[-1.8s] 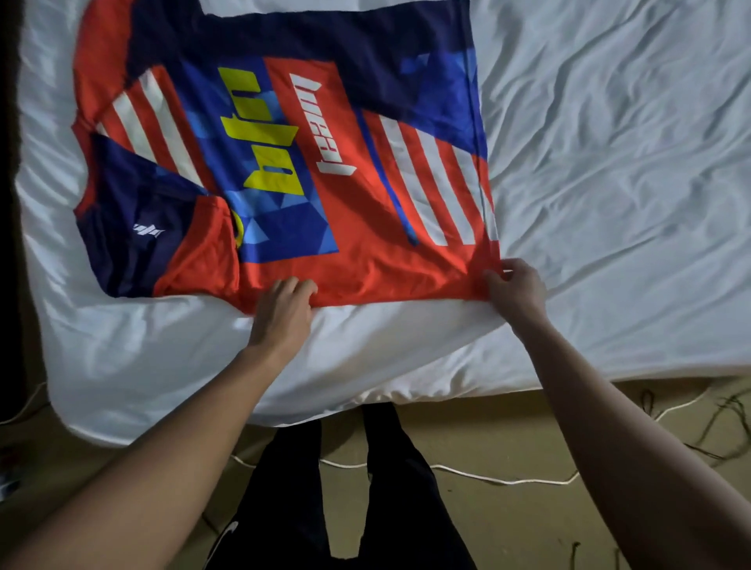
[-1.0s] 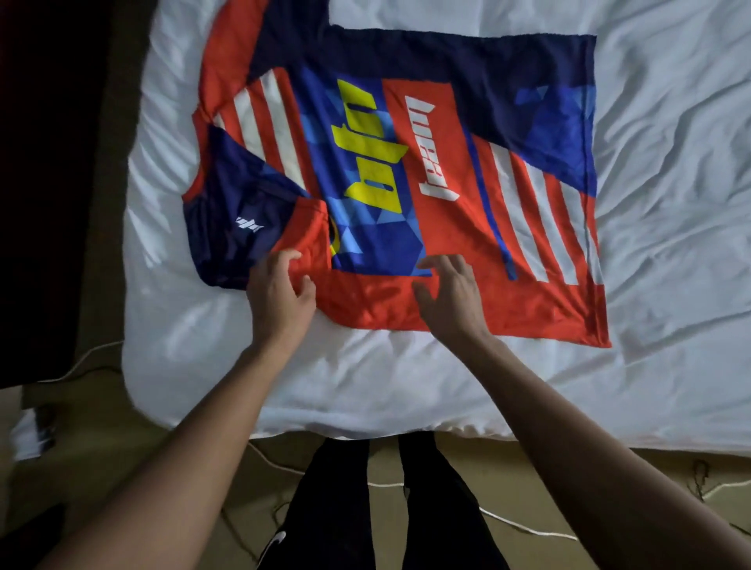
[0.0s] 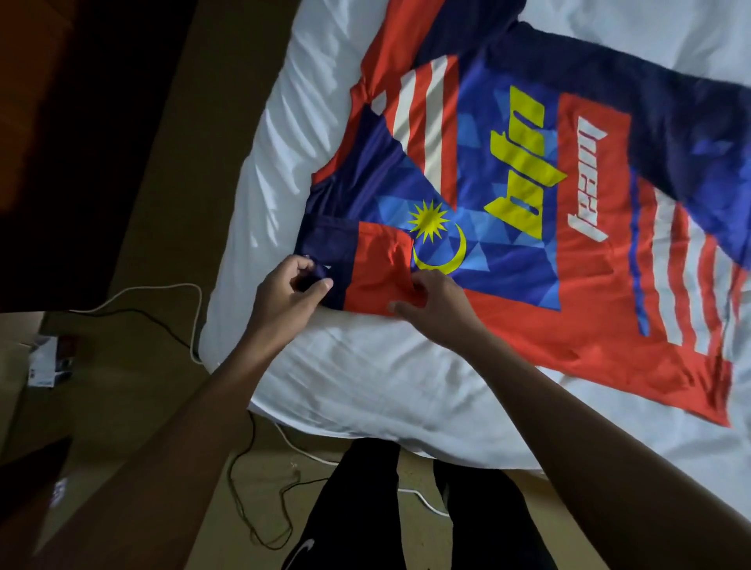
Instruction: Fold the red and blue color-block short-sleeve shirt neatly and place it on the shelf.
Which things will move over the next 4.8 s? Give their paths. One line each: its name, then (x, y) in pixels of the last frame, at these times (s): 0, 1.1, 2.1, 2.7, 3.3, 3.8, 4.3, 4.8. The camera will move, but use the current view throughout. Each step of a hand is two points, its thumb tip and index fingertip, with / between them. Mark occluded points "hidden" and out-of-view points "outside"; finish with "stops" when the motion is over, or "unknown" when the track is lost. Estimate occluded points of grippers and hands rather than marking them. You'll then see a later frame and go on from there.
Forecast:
red and blue short-sleeve shirt: (522, 200) (517, 193) (519, 203) (522, 212) (539, 208) (515, 210) (508, 193) (517, 171)
left hand: (329, 283)/(322, 274) (313, 166)/(303, 169) (459, 116)/(461, 78) (564, 139)/(577, 102) (572, 130)/(583, 88) (406, 57)/(393, 23) outside outside
right hand: (392, 306)/(407, 295) (428, 227)/(434, 195) (569, 125)/(585, 94) (633, 142)/(648, 114) (680, 132)/(710, 96) (561, 119)/(571, 90) outside (464, 65)/(446, 65)

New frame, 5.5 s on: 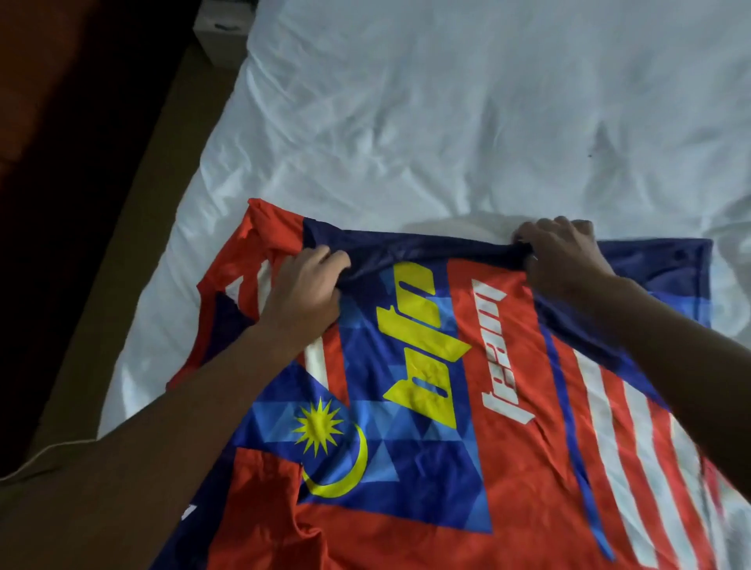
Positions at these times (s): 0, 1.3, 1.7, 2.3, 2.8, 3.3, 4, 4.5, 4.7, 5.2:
red and blue short-sleeve shirt: (434, 394) (454, 440) (444, 442) (479, 450) (463, 440) (441, 442) (397, 458) (408, 453) stops
left hand: (326, 297)/(337, 277) (328, 353)/(367, 313) (400, 371)/(426, 338) (501, 359)/(508, 327) (509, 358)/(508, 315) (357, 316)/(356, 278) (187, 296)/(197, 289) (230, 347)/(243, 313) (254, 340)/(243, 296) (239, 360)/(251, 331)
right hand: (536, 263)/(523, 247) (726, 386)/(709, 369) (703, 423)/(693, 391) (677, 405)/(663, 354) (677, 376)/(699, 339) (439, 382)/(445, 329) (309, 360)/(302, 355) (386, 327)/(376, 329) (388, 301)/(388, 327) (384, 332)/(389, 351)

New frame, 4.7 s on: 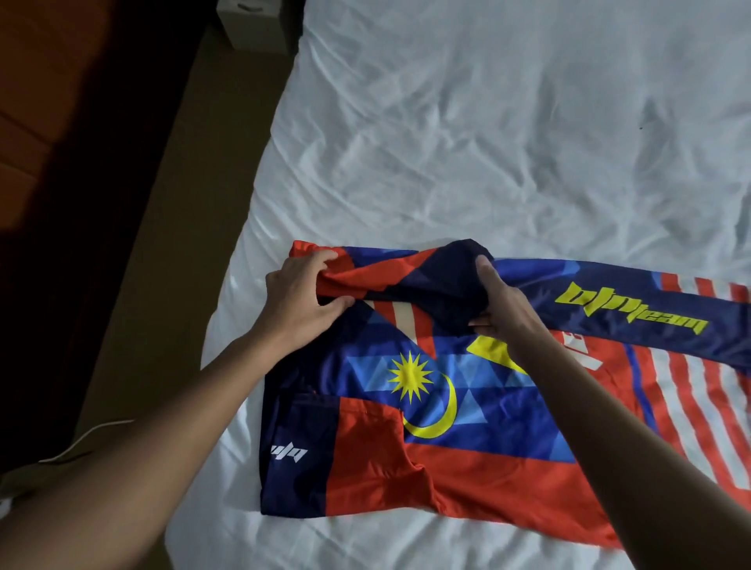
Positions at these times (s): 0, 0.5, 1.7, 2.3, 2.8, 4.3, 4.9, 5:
red and blue short-sleeve shirt: (505, 394) (508, 391) (499, 390) (497, 392) (499, 389) (495, 387) (506, 379) (511, 375)
left hand: (351, 299)/(339, 259) (340, 317)/(345, 292) (358, 286)/(339, 262) (363, 294)/(350, 312) (355, 294)/(328, 282) (322, 296)/(304, 292) (298, 255)/(281, 252) (351, 270)/(338, 246)
right hand: (477, 259)/(468, 287) (473, 288)/(471, 308) (435, 272)/(437, 268) (445, 303)/(444, 288) (431, 277)/(449, 279) (453, 298)/(469, 288) (415, 315)/(418, 277) (428, 306)/(435, 268)

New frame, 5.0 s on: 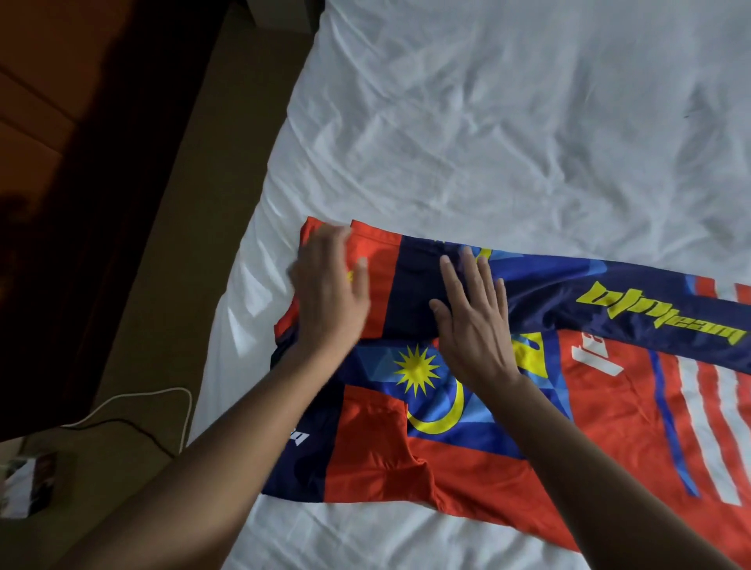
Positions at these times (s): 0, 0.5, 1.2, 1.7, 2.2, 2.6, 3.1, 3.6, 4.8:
red and blue short-sleeve shirt: (522, 376) (517, 388) (537, 400) (546, 403) (557, 352) (553, 343) (566, 347) (571, 348) (559, 348)
left hand: (360, 258)/(349, 232) (414, 297)/(407, 254) (380, 453)/(355, 403) (396, 475)/(418, 453) (408, 319)/(426, 305) (530, 373)/(544, 338) (562, 326)/(557, 314) (592, 321)/(593, 309) (509, 371)/(515, 335)
right hand: (438, 299)/(449, 260) (565, 311)/(586, 280) (549, 527)/(567, 450) (643, 557)/(609, 486) outside (750, 425)/outside outside outside (631, 396)/(644, 352)

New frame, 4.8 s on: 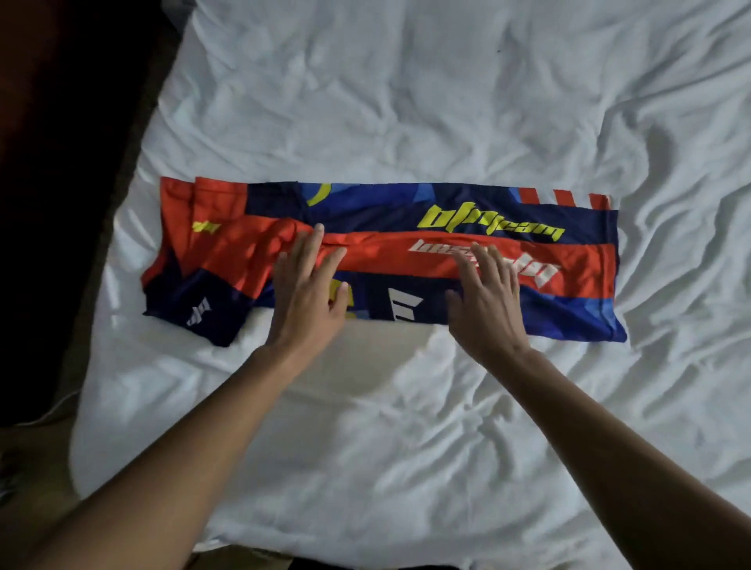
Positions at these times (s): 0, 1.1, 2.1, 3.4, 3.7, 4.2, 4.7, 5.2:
red and blue short-sleeve shirt: (381, 259) (318, 247) (332, 252) (329, 256) (330, 261) (337, 257) (293, 254) (299, 247)
left hand: (339, 285)/(338, 251) (159, 226)/(152, 228) (158, 264)/(153, 263) (186, 233)/(180, 229) (160, 255)/(158, 247) (186, 198)/(181, 203) (153, 193)/(135, 187) (140, 199)/(125, 185)
right hand: (453, 296)/(461, 255) (244, 170)/(262, 190) (299, 232)/(310, 229) (262, 232)/(267, 223) (284, 233)/(304, 218) (255, 185)/(281, 186) (221, 232)/(206, 180) (258, 193)/(247, 179)

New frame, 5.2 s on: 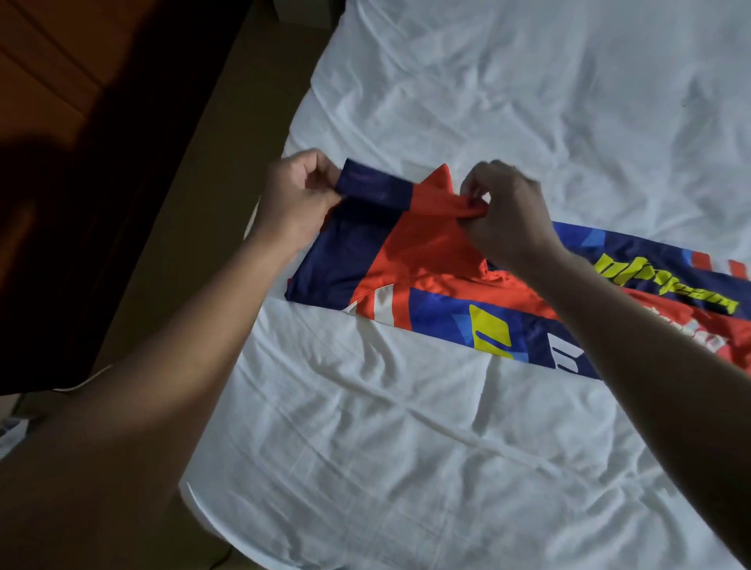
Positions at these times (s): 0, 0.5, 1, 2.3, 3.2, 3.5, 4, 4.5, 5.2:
red and blue short-sleeve shirt: (516, 288) (534, 291) (534, 293) (531, 295) (534, 291) (530, 296) (529, 296) (537, 291) (538, 293)
left hand: (333, 202)/(337, 188) (336, 268)/(323, 267) (352, 244)/(345, 232) (375, 228)/(364, 220) (335, 301)/(329, 293) (366, 225)/(357, 221) (376, 232)/(366, 234) (337, 251)/(329, 251) (361, 236)/(355, 240)
right hand: (469, 220)/(463, 203) (477, 305)/(485, 291) (504, 253)/(512, 253) (485, 236)/(494, 235) (460, 305)/(455, 295) (485, 250)/(502, 250) (479, 250)/(485, 260) (477, 278)/(496, 281) (478, 266)/(481, 275)

